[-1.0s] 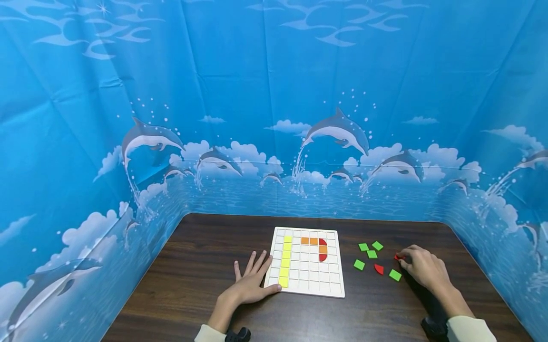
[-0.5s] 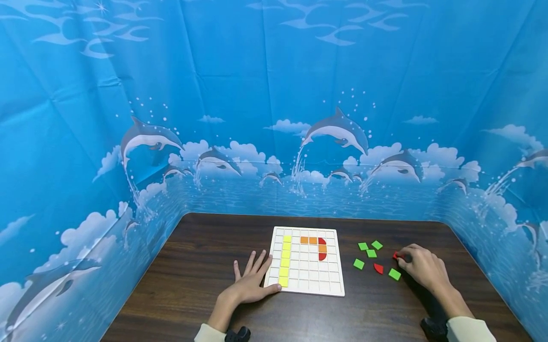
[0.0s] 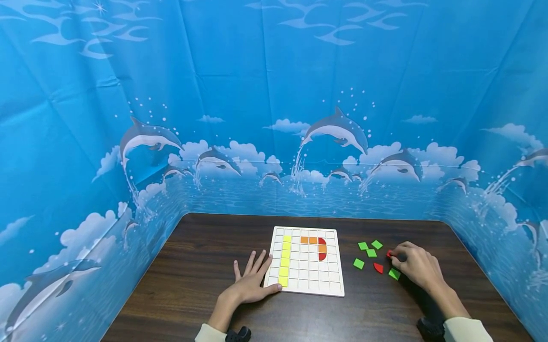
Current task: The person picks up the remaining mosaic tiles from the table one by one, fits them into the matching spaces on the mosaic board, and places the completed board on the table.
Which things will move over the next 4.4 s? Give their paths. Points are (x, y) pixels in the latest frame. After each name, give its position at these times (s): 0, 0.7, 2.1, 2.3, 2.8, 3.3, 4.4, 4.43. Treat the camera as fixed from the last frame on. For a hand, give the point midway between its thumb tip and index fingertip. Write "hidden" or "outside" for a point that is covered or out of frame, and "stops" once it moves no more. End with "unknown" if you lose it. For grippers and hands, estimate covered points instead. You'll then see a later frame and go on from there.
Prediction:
red square tile: (390, 254) (378, 250) (333, 249) (329, 248) (321, 248) (315, 251) (312, 256) (312, 256)
right hand: (386, 259) (372, 257) (329, 254) (325, 254) (317, 255) (311, 257) (308, 261) (308, 261)

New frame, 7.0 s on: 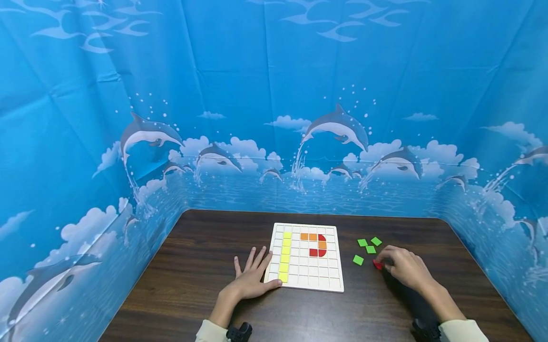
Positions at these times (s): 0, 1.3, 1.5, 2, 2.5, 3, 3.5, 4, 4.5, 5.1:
red quarter-circle tile: (378, 265) (378, 266) (378, 266) (377, 266) (371, 263) (364, 259) (355, 256) (339, 253) (328, 252) (319, 255)
right hand: (374, 266) (373, 270) (373, 270) (372, 272) (367, 268) (360, 264) (350, 260) (335, 257) (324, 256) (313, 258)

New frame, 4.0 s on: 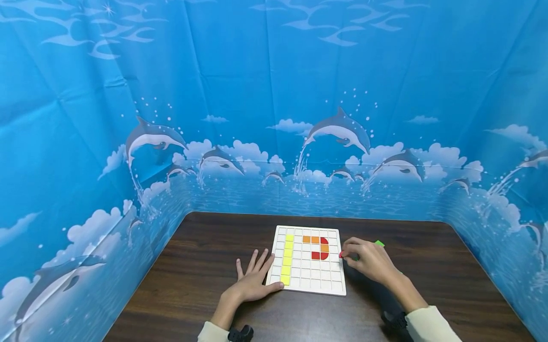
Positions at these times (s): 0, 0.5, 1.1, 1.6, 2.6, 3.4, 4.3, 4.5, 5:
red quarter-circle tile: (342, 256) (330, 255) (321, 258) (312, 258) (304, 256) stops
right hand: (337, 260) (326, 259) (315, 260) (307, 262) (299, 259) (301, 260) (310, 259) (315, 258) (335, 257)

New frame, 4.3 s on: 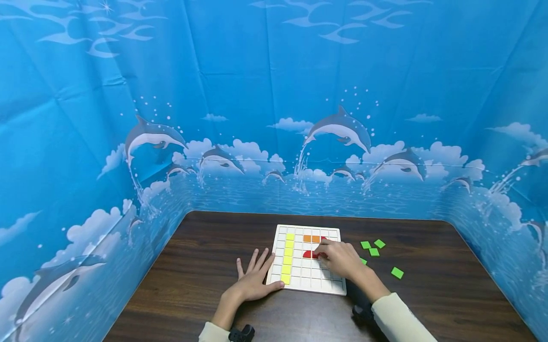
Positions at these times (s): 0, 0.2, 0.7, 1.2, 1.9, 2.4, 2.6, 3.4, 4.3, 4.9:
green square tile: (364, 261) (364, 261) (364, 261) (364, 261) (360, 262) (359, 262) (360, 261) (359, 262) (348, 258) (334, 255)
right hand: (310, 258) (315, 258) (335, 256) (350, 260) (357, 269) (357, 269) (357, 269) (357, 269) (344, 263) (329, 260)

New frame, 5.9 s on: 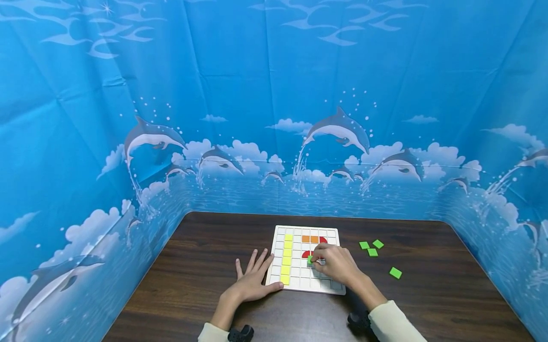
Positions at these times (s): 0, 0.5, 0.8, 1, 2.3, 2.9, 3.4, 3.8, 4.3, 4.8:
right hand: (307, 264) (300, 266) (300, 267) (300, 266) (306, 270) (328, 269) (346, 271) (365, 270) (384, 272) (388, 276)

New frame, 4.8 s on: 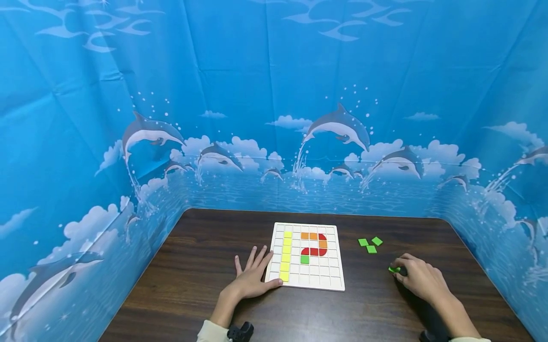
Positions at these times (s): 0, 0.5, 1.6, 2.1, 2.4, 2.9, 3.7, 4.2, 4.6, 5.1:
green square tile: (394, 270) (394, 270) (391, 269) (384, 266) (377, 265) (364, 262) (343, 258) (329, 262) (322, 261) (311, 261)
right hand: (387, 273) (388, 275) (386, 276) (379, 273) (372, 272) (359, 269) (338, 263) (325, 265) (319, 266) (309, 267)

